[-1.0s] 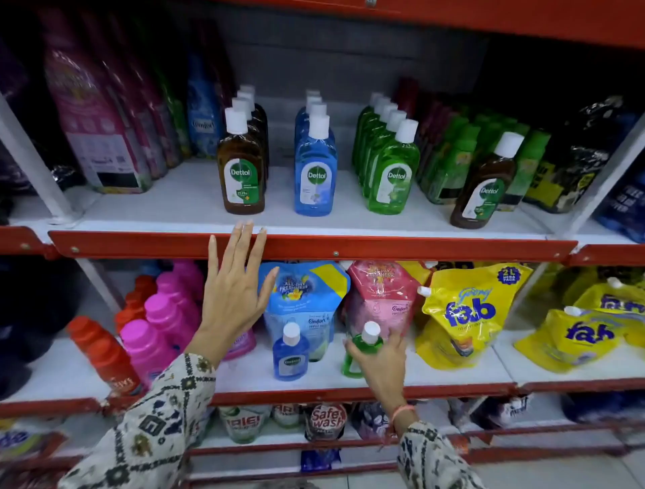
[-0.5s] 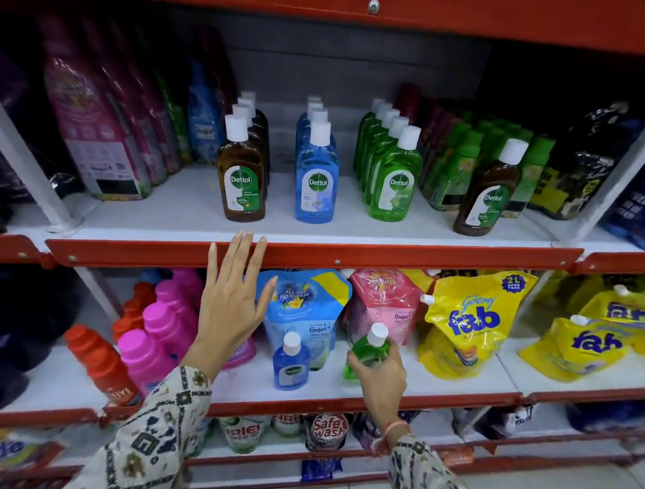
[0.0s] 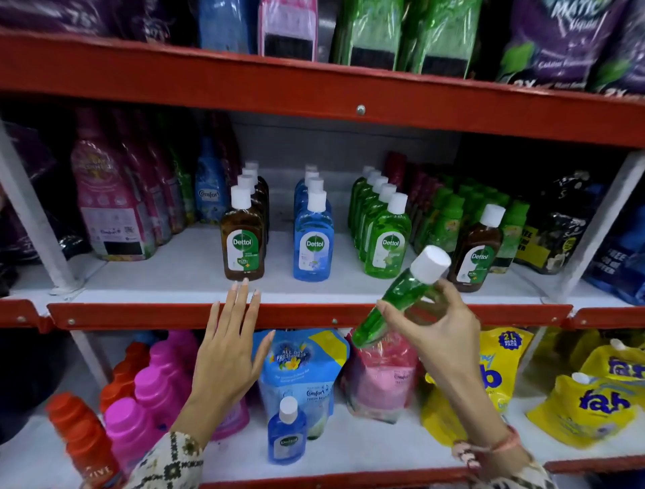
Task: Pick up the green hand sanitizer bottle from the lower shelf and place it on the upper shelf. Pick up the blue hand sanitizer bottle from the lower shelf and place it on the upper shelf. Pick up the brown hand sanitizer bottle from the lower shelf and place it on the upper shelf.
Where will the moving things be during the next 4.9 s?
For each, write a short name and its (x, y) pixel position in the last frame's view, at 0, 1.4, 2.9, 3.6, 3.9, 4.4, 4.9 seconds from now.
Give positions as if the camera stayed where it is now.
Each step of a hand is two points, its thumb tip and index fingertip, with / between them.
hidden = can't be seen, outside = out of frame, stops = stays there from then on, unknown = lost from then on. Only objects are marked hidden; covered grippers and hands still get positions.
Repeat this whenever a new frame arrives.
green Dettol bottle: (401, 295) (396, 254) stops
blue Dettol bottle: (287, 434) (287, 434) (321, 253) stops
brown Dettol bottle: (476, 252) (476, 252) (476, 252) (476, 252) (477, 251) (456, 251) (278, 247)
left hand: (270, 330)/(255, 291) (254, 324)/(239, 288) (255, 328)/(244, 293) (255, 329)/(242, 294) (256, 325)/(240, 295) (257, 326)/(240, 294) (229, 325)/(208, 287)
right hand: (380, 309)/(414, 282) (272, 420)/(323, 388) (307, 243)/(344, 235) (409, 254)/(429, 251) (448, 268)/(496, 264) (432, 258)/(473, 255) (248, 269)/(297, 241)

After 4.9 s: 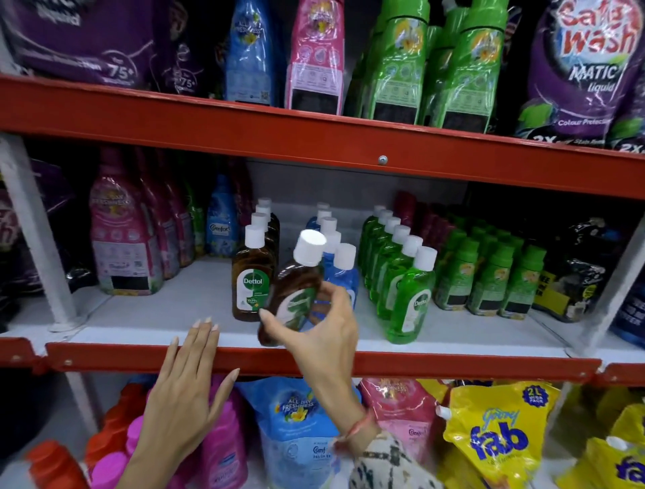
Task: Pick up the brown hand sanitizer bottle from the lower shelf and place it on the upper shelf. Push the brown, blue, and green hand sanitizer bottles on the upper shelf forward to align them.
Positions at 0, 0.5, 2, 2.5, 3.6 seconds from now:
blue Dettol bottle: (343, 280) (343, 280) (338, 299) stops
brown Dettol bottle: (293, 291) (252, 293) stops
left hand: (235, 372)/(215, 329) (223, 358)/(219, 322) (326, 316)/(328, 304) (310, 303)/(309, 301) (407, 290)/(420, 327)
right hand: (262, 315)/(312, 285) (225, 308)/(273, 293) (360, 311)/(349, 333) (355, 317)/(343, 311) (440, 311)/(421, 319)

